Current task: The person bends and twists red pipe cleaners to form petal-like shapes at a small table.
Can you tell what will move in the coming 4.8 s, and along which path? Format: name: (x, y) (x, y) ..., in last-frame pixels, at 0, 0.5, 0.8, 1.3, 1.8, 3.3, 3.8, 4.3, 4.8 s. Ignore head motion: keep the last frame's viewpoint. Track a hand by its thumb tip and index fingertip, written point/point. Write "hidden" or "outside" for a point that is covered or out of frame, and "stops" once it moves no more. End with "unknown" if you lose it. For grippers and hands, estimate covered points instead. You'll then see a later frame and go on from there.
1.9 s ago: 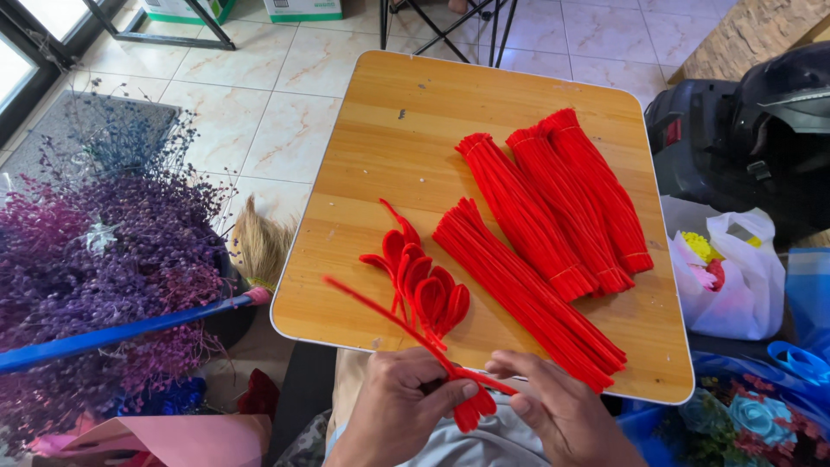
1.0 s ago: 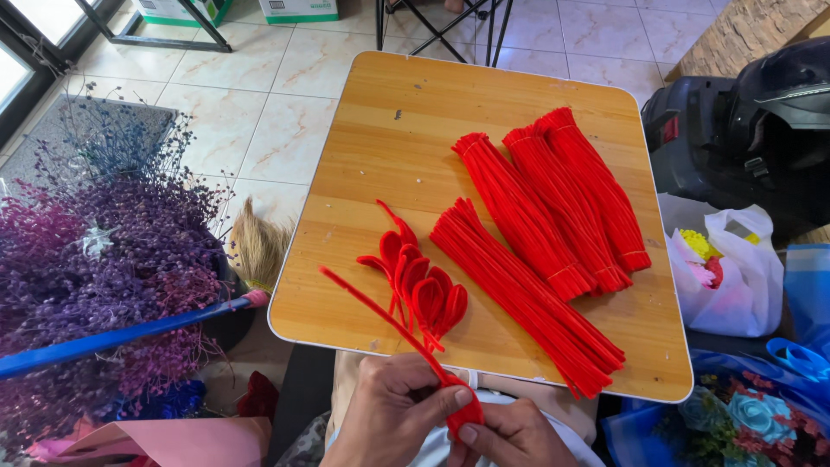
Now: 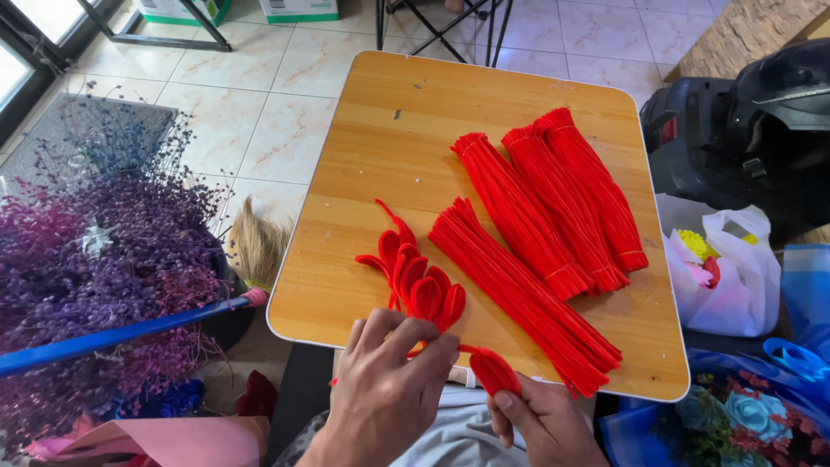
red pipe cleaner petal: (494, 374) (480, 379) (483, 377) (469, 365) (453, 394) (447, 406) (448, 413) (447, 416) (457, 395)
left hand: (447, 346)/(453, 346) (468, 385)/(459, 383) (472, 377)/(467, 371) (459, 380)/(457, 367) (448, 373)/(452, 388) (466, 412)/(446, 443) (463, 412)/(431, 434) (454, 422)/(424, 436) (454, 400)/(435, 425)
right hand: (497, 393)/(494, 421) (484, 397)/(485, 419) (479, 394)/(465, 377) (469, 388)/(460, 405) (474, 403)/(482, 432) (464, 420)/(460, 397) (468, 422)/(465, 403) (467, 416)/(467, 413) (512, 400)/(513, 377)

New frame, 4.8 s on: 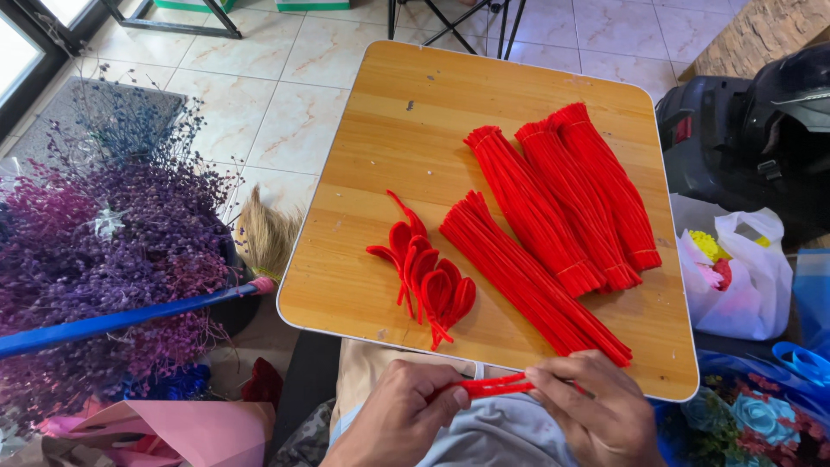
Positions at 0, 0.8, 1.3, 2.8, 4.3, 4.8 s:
red pipe cleaner petal: (469, 388) (493, 398) (500, 414) (482, 406) (459, 414) (472, 409)
left hand: (466, 393)/(447, 417) (490, 406)/(481, 421) (477, 427)/(477, 425) (478, 409)/(480, 394) (479, 420)/(462, 438) (472, 415)/(463, 419)
right hand: (526, 395)/(527, 372) (488, 406)/(496, 420) (501, 424)/(510, 421) (484, 416)/(486, 414) (487, 424)/(489, 409) (483, 407)/(485, 428)

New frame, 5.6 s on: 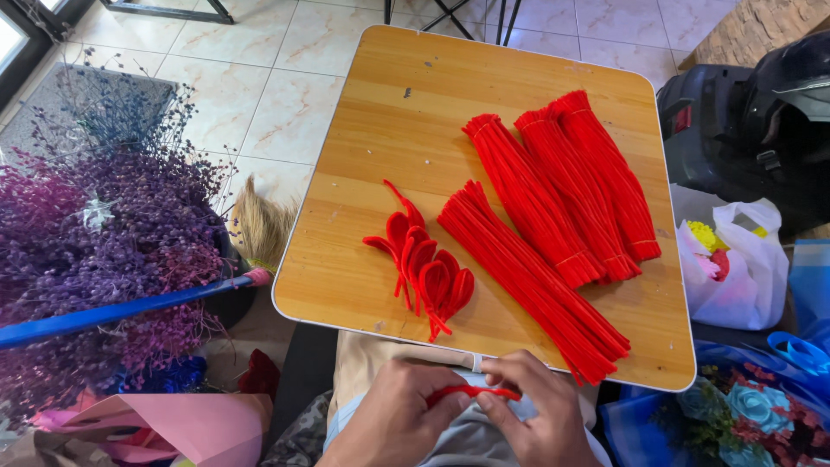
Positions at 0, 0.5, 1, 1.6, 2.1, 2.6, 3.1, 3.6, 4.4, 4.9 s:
red pipe cleaner petal: (454, 392) (447, 396) (468, 370) (472, 383) (484, 378) (480, 370) (472, 370) (471, 377) (470, 395) (476, 432)
left hand: (467, 399)/(454, 414) (466, 402)/(465, 393) (472, 371)/(474, 364) (474, 360)/(476, 352) (473, 393)/(482, 386) (466, 391)/(483, 381) (468, 389)/(483, 378) (466, 379)/(477, 379) (479, 384)/(484, 388) (500, 415)/(476, 452)
right hand: (481, 396)/(480, 388) (474, 401)/(481, 401) (468, 393)/(462, 405) (468, 394)/(460, 392) (476, 400)/(475, 394) (480, 397)/(476, 383) (473, 386)/(468, 386) (474, 393)/(470, 384) (499, 377)/(483, 362) (500, 421)/(481, 404)

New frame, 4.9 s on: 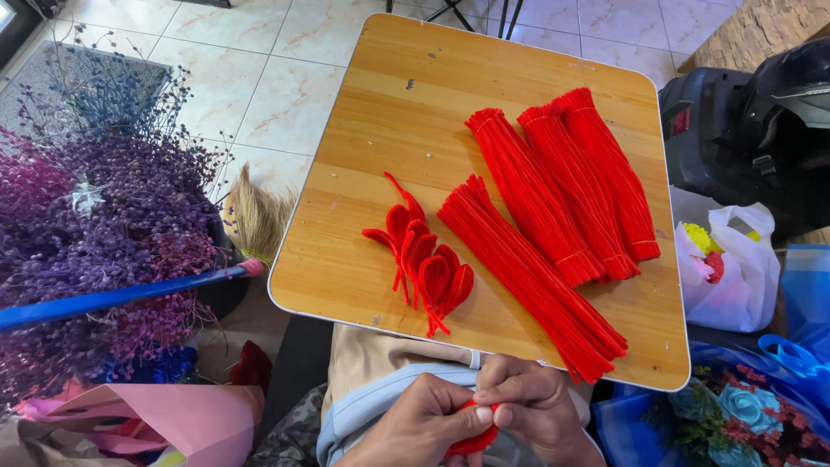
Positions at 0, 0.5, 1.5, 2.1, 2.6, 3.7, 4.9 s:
red pipe cleaner petal: (476, 429) (487, 402) (421, 264) (421, 260) stops
red pipe cleaner: hidden hidden hidden hidden hidden (432, 354) (500, 352)
pile of red pipe cleaner petals: (423, 257) (423, 257) (423, 257) (419, 227) (414, 237) stops
left hand: (500, 412)/(475, 449) (484, 419)/(479, 433) (438, 283)/(418, 252) (449, 288)/(455, 238) (499, 338)/(495, 322) (374, 307)/(371, 297) (366, 331)/(366, 311)
right hand: (500, 418)/(481, 400) (504, 382)/(481, 368) (543, 302)/(549, 289) (523, 307)/(535, 278) (569, 291)/(567, 284) (514, 425)/(507, 425) (600, 378)/(591, 361)

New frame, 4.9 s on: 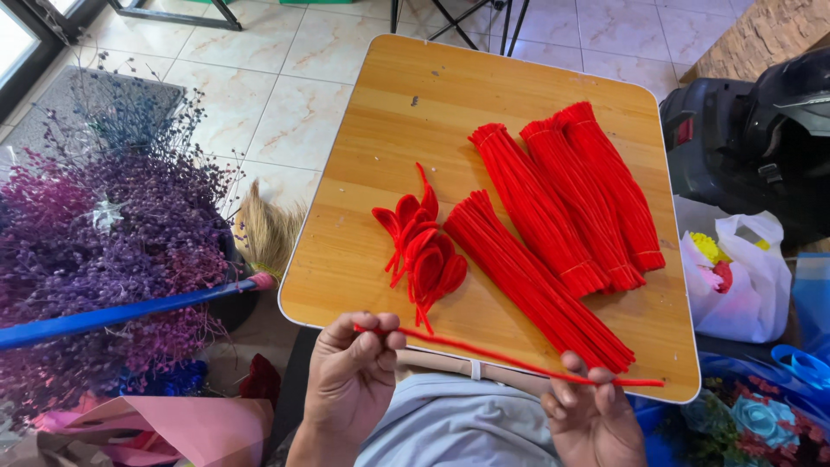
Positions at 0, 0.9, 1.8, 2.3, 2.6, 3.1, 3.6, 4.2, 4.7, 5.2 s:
red pipe cleaner: (506, 361) (484, 431) (479, 406) (468, 392) (460, 384) (455, 384) (473, 373) (493, 388) (470, 364) (467, 373)
left hand: (373, 340)/(374, 321) (474, 359)/(472, 347) (466, 358)/(473, 361) (436, 339)/(439, 341) (428, 339)/(433, 344) (427, 335)/(435, 324) (490, 388)/(475, 395) (496, 414)/(478, 424) (470, 357)/(471, 371) (466, 346)/(466, 364)
right hand: (607, 387)/(597, 369) (511, 392)/(509, 381) (487, 403)/(479, 370) (498, 404)/(466, 425) (497, 422)/(466, 423) (489, 432)/(462, 428) (501, 398)/(481, 377) (497, 368)/(492, 374) (493, 381)/(489, 380) (474, 381)/(471, 387)

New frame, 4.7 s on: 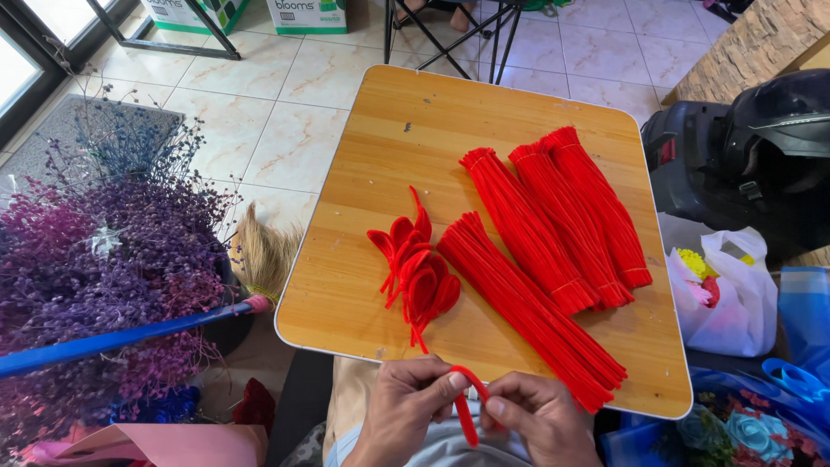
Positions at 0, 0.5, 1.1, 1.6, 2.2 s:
red pipe cleaner: (467, 385) (464, 394) (462, 399) (441, 395) (444, 389)
left hand: (466, 378)/(467, 392) (462, 367)/(463, 385) (460, 371)/(472, 379) (433, 346)/(447, 374) (430, 342)/(447, 360)
right hand: (490, 402)/(486, 401) (471, 403)/(468, 408) (464, 413)/(461, 430) (543, 315)/(545, 308) (564, 316)/(556, 325)

